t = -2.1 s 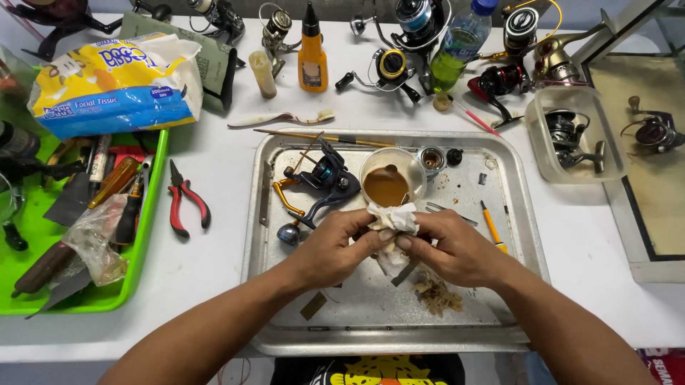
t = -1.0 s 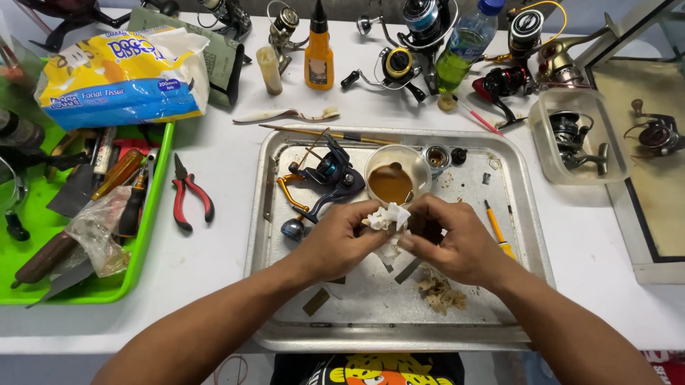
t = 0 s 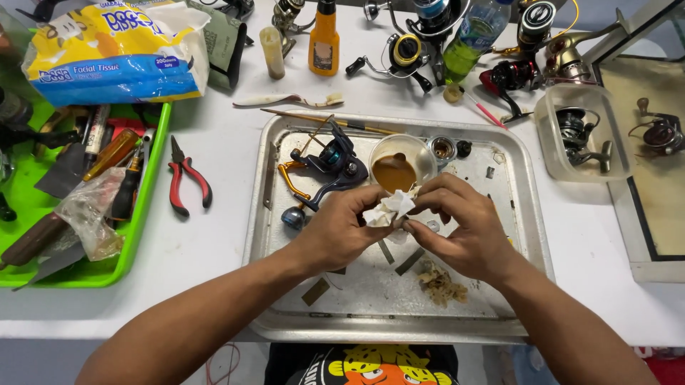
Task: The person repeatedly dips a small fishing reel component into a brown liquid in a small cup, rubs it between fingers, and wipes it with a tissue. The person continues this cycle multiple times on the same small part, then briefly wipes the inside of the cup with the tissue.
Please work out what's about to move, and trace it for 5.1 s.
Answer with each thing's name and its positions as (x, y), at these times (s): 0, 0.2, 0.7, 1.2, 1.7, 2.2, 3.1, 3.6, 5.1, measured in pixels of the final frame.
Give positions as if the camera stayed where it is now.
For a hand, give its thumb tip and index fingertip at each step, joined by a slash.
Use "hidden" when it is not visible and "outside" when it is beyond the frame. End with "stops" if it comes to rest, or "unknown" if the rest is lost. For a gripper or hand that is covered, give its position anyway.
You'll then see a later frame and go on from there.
crumpled stained white tissue: (391, 210) (392, 200) (375, 169) (411, 213) (407, 234) (557, 172) hidden hidden (541, 206)
left hand: (408, 218)/(404, 218) (409, 216)/(398, 221) (379, 182)/(386, 176) (404, 233)/(404, 197) (400, 230)/(400, 227) (375, 185)/(380, 162) (407, 210)/(399, 114) (407, 211)/(388, 135) (395, 165)/(394, 160)
right hand: (405, 220)/(411, 209) (409, 218)/(408, 213) (387, 250)/(385, 243) (433, 209)/(428, 197) (399, 240)/(402, 220) (547, 170)/(549, 179) (419, 170)/(412, 156) (408, 178)/(385, 158) (410, 162)/(409, 166)

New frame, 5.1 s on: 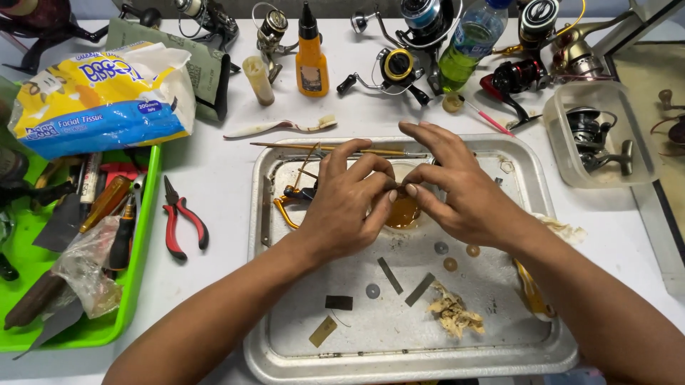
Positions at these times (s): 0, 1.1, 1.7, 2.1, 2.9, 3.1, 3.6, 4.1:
small round brass reel part: (401, 188) (401, 191) (403, 198) (401, 196) (405, 197) (401, 195) (404, 200) (400, 204)
left hand: (391, 197)/(390, 190) (397, 200)/(390, 191) (397, 203)/(393, 192) (394, 206)/(389, 190) (399, 199)/(390, 191) (398, 204)/(393, 193) (398, 203)/(391, 197) (402, 217)/(390, 166)
right hand: (407, 191)/(407, 194) (404, 199)/(406, 198) (404, 201)/(406, 197) (405, 204)/(406, 195) (405, 196)/(409, 196) (403, 202)/(406, 198) (404, 203)/(411, 205) (409, 208)/(414, 200)

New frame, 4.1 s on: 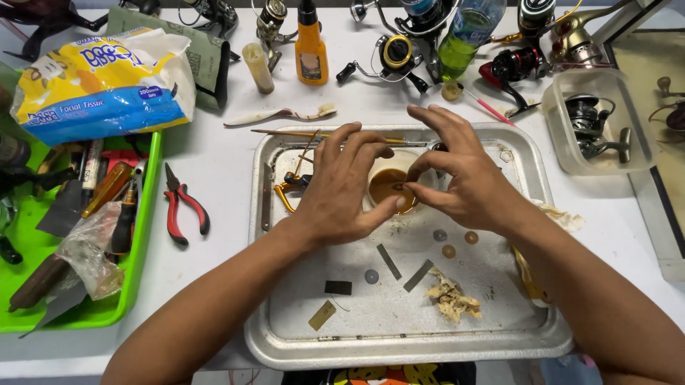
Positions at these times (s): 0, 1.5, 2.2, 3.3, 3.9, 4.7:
left hand: (400, 200)/(389, 151) (414, 235)/(396, 158) (398, 190)/(397, 181) (397, 193)/(399, 183) (399, 189)/(394, 181) (393, 187)/(389, 183)
right hand: (407, 193)/(413, 185) (392, 189)/(391, 175) (405, 200)/(408, 188) (408, 199)/(404, 194) (410, 187)/(406, 185) (402, 197)/(407, 188)

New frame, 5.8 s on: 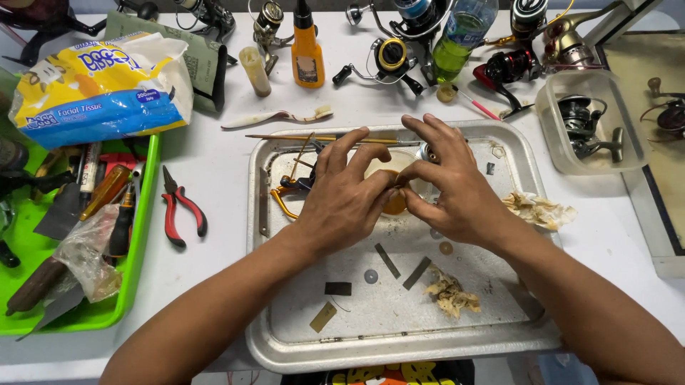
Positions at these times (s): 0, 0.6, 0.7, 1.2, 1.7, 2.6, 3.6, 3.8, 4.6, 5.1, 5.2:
small round brass reel part: (399, 186) (398, 189) (398, 190) (401, 185) (407, 179) hidden (402, 172) (403, 174) (398, 186) stops
left hand: (395, 190)/(388, 184) (396, 194)/(386, 189) (396, 191)/(387, 188) (392, 190)/(389, 183) (408, 228)/(394, 161) (409, 239)/(397, 166) (416, 220)/(386, 156) (400, 189)/(386, 168) (396, 187)/(385, 184) (402, 192)/(387, 178) (394, 185)/(388, 181)
right hand: (401, 196)/(402, 188) (403, 199)/(406, 194) (403, 200)/(406, 199) (401, 192)/(400, 186) (410, 184)/(411, 178) (392, 197)/(402, 197) (412, 174)/(412, 172) (410, 174)/(411, 176) (408, 200)/(402, 200) (404, 178)/(403, 180) (401, 182)/(404, 180)

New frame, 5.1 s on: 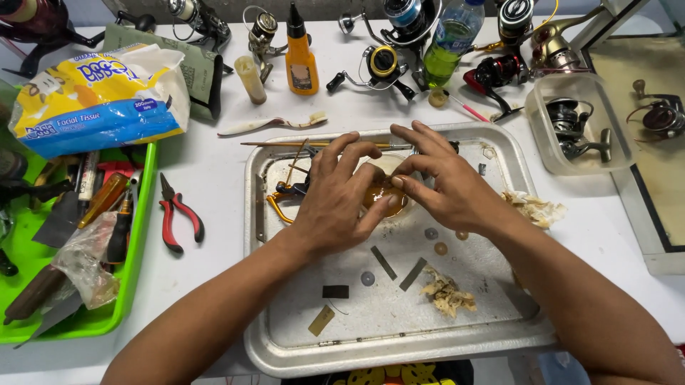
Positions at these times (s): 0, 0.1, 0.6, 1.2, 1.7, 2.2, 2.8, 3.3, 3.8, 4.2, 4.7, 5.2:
left hand: (393, 195)/(379, 182) (386, 188)/(381, 184) (384, 189)/(377, 192) (382, 190)/(380, 192) (390, 188)/(380, 182) (378, 183)/(375, 188) (382, 189)/(380, 190) (379, 179)/(374, 184) (383, 185)/(377, 187) (380, 179)/(374, 178) (379, 177)/(373, 181) (402, 224)/(384, 166)
right hand: (396, 181)/(395, 183) (393, 185)/(396, 183) (387, 189)/(389, 192) (393, 192)/(392, 184) (396, 171)/(398, 178) (385, 178)/(389, 189) (383, 177)/(394, 181) (387, 184)/(393, 184) (387, 182)/(391, 186) (391, 178)/(395, 175) (384, 182)/(389, 178) (399, 179)/(400, 173)

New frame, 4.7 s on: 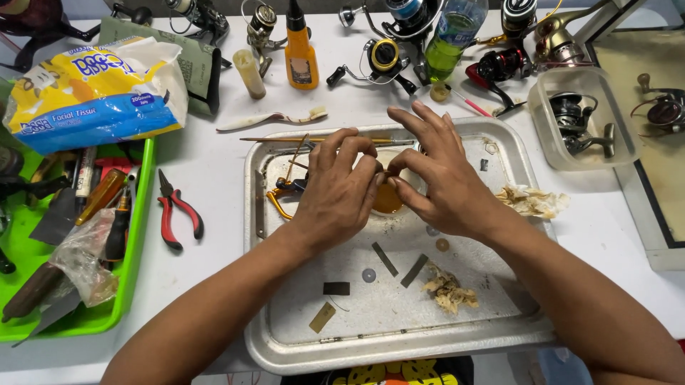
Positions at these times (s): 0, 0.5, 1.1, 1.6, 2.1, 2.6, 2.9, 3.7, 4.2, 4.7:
small round brass reel part: (386, 176) (399, 172) hidden hidden hidden hidden hidden hidden (400, 182) (398, 173)
left hand: (381, 173)/(374, 177) (404, 221)/(386, 162) (406, 232)/(388, 182) (408, 240)/(387, 172) (410, 237)/(390, 169) (408, 234)/(387, 170) (409, 240)/(391, 171) (409, 234)/(384, 176) (393, 190)/(381, 175) (383, 181)/(375, 180)
right hand: (386, 178)/(391, 175) (401, 175)/(401, 169) (393, 208)/(389, 205) (384, 211)/(392, 217) (382, 206)/(388, 192) (382, 207)/(398, 209) (387, 197)/(401, 196) (391, 203)/(392, 192) (403, 186)/(409, 179) (406, 180)/(402, 175)

